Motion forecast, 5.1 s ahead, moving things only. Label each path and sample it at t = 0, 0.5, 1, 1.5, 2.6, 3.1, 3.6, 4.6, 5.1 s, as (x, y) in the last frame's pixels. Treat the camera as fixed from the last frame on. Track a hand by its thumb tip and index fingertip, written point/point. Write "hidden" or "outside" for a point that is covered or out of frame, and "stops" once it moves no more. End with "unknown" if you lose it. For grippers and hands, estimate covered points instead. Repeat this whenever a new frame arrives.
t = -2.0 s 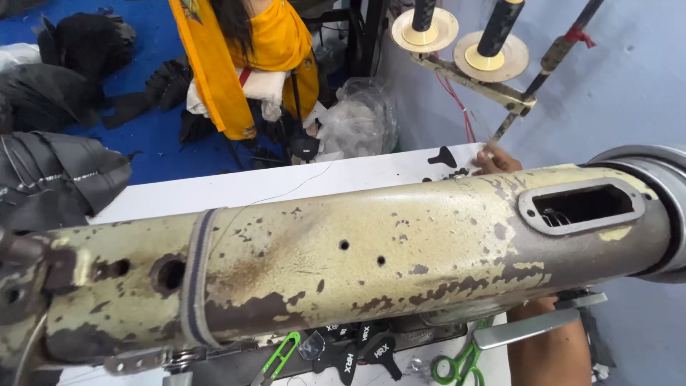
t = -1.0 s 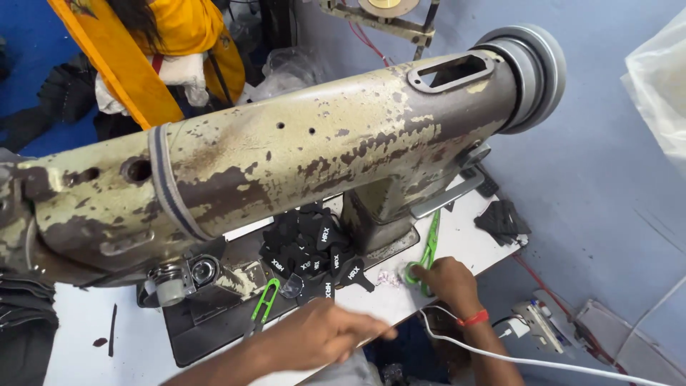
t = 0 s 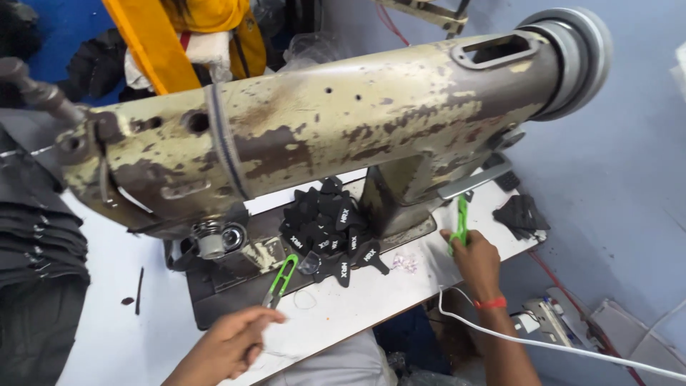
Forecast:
green scissors: (461, 225) (416, 239) stops
small metal bobbin: hidden (220, 353) (245, 336) (281, 311) (286, 335) (306, 328) (329, 302) (285, 335) (310, 319)
tangle of black thread: hidden (201, 328) (225, 314) (218, 304) hidden hidden hidden hidden hidden
left hand: (266, 322)/(280, 321) (208, 325)/(226, 320) (228, 311)/(249, 304) (224, 299)/(239, 288) (250, 358)/(267, 333) outside outside (212, 347)/(237, 328) outside/(41, 384)
right hand: (444, 234)/(458, 250) (475, 264)/(481, 255) (248, 350)/(246, 323) (284, 325)/(279, 299) (293, 341)/(282, 324) (311, 336)/(301, 321) (334, 308)/(326, 292) (293, 342)/(281, 326) (316, 327)/(306, 312)

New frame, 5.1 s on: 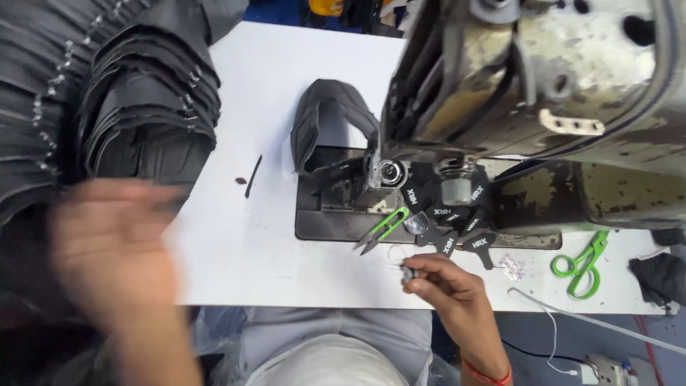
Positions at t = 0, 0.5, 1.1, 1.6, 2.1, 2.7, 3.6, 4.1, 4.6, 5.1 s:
small metal bobbin: (408, 274) (428, 268) (431, 264) (405, 269) (381, 267) (382, 270) (403, 261) (419, 197) (415, 187) (411, 176)
left hand: (170, 208)/(183, 210) (26, 221)/(30, 218) (29, 212)/(35, 231) (354, 288)/(365, 293) (365, 285)/(373, 270) (357, 271)/(365, 232) (393, 290)/(399, 284) (327, 194)/(338, 198) (412, 277)/(429, 265) (376, 285)/(393, 284)
right hand: (412, 285)/(406, 265) (431, 278)/(427, 259) (433, 274)/(429, 255) (411, 280)/(407, 257) (387, 280)/(383, 254) (388, 281)/(383, 259) (408, 267)/(399, 249) (420, 202)/(418, 188) (418, 180)/(425, 178) (416, 184)/(419, 181)

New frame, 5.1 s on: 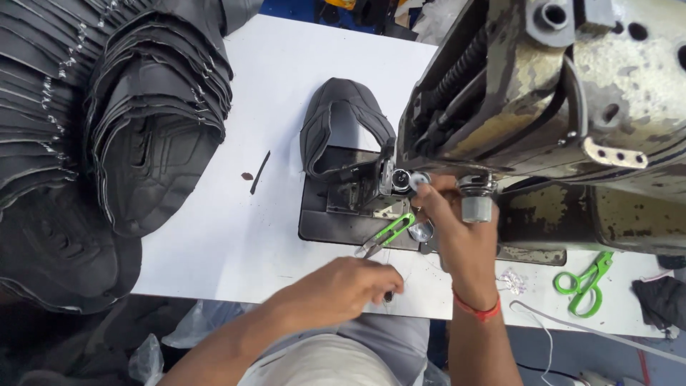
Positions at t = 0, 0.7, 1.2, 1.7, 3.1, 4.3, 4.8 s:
small metal bobbin: (419, 181) (430, 196) (397, 177) (400, 176) (400, 176) hidden hidden
shiny metal bobbin cover: (421, 229) (421, 229) (421, 229) hidden hidden (407, 177) (406, 175)
tangle of black thread: (388, 296) (305, 201) (373, 270) (377, 283) (266, 251) stops
left hand: (379, 291)/(396, 290) (309, 202)/(316, 200) (379, 281)/(382, 269) (367, 305)/(375, 305) (243, 250)/(252, 247) (249, 255)/(257, 250) (249, 253)/(257, 250)
right hand: (426, 190)/(428, 187) (433, 200)/(430, 193) (405, 173)/(405, 177) (405, 228)/(394, 222) (421, 231)/(426, 218) (418, 183)/(423, 180) (396, 220)/(396, 218)

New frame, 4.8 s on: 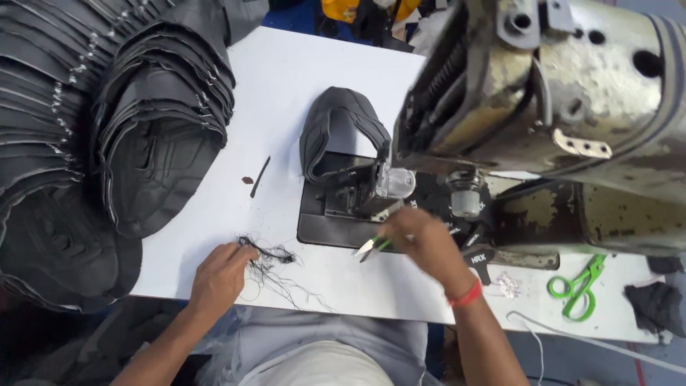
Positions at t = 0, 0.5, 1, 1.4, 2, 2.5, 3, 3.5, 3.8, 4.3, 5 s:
green thread snips: (378, 243) (396, 252) (374, 232) (376, 260) (390, 240) stops
tangle of black thread: (268, 256) (269, 260) (269, 266) (269, 264) (341, 286) (371, 297) (348, 266) (379, 284) (369, 284) (361, 272) (375, 296)
left hand: (245, 258)/(254, 255) (247, 264)/(256, 260) (248, 267)/(257, 263) (265, 269)/(250, 242) (323, 287)/(331, 273) (358, 310)/(364, 303) (342, 270)/(350, 254) (363, 302)/(380, 286) (357, 288)/(357, 279) (353, 286)/(350, 276) (363, 306)/(360, 298)
right hand: (391, 226)/(391, 225) (395, 264)/(395, 254) (367, 238)/(383, 225) (358, 256)/(371, 260) (324, 312)/(331, 259) (368, 276)/(363, 275) (357, 297)/(352, 295) (367, 287)/(362, 292) (379, 291)/(373, 276) (376, 306)/(366, 286) (385, 322)/(373, 298)

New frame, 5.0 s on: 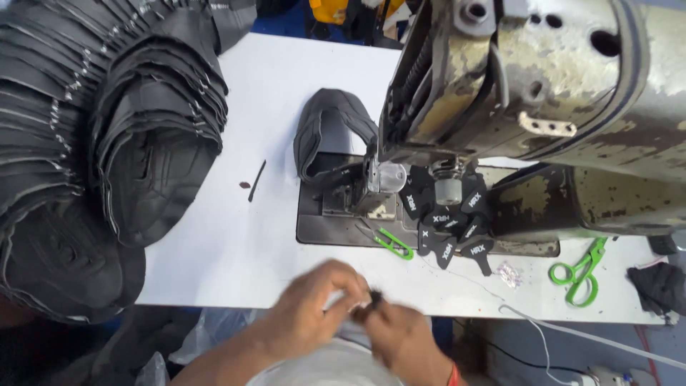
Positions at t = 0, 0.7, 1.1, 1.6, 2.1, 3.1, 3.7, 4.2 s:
tangle of black thread: (374, 298) (393, 319) hidden hidden hidden hidden hidden hidden
black shoe upper with HRX logo: (333, 133) (333, 133) (333, 133) (343, 102) (366, 125) (253, 184) (352, 150) (358, 201)
left hand: (362, 308)/(359, 300) (381, 322)/(377, 299) (326, 218)/(319, 190) (333, 108)/(324, 93) (385, 87)/(386, 78) (310, 164)/(304, 157) (374, 108)/(372, 100) (360, 177)/(361, 167)
right hand: (386, 323)/(373, 300) (412, 318)/(403, 302) (432, 351)/(441, 337) (421, 309)/(425, 293) (421, 163)/(417, 152) (413, 190)/(412, 180) (410, 168)/(410, 153) (413, 203)/(395, 180)

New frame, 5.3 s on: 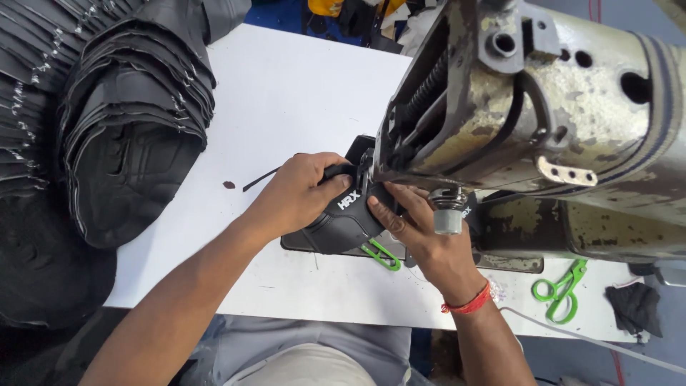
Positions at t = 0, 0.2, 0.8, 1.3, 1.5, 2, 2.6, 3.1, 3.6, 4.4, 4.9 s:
black shoe upper with HRX logo: (343, 214) (343, 213) (355, 203) (341, 181) (340, 176) (336, 164) stops
black shoe upper: hidden hidden hidden hidden hidden hidden hidden hidden (37, 260) (275, 276) (360, 308)
black HRX logo patch: hidden hidden hidden hidden hidden hidden hidden (437, 255) (386, 260) (405, 299) (432, 310)
left hand: (346, 183)/(348, 177) (347, 182)/(353, 177) (352, 189)/(354, 149) (349, 152)/(370, 148) (351, 150)/(361, 152) (371, 144)/(372, 138) (293, 166)/(279, 128) (100, 185)/(62, 166) (113, 184)/(92, 182) (292, 312)/(290, 290) (335, 321)/(343, 286)
right hand: (397, 224)/(371, 197) (399, 223)/(372, 197) (397, 201)/(378, 181) (394, 205)/(381, 184) (392, 206)/(382, 183) (397, 203)/(389, 183) (442, 262)/(447, 252) (431, 268)/(434, 254) (390, 257)/(396, 245) (406, 303)/(402, 296) (433, 299)/(432, 299)

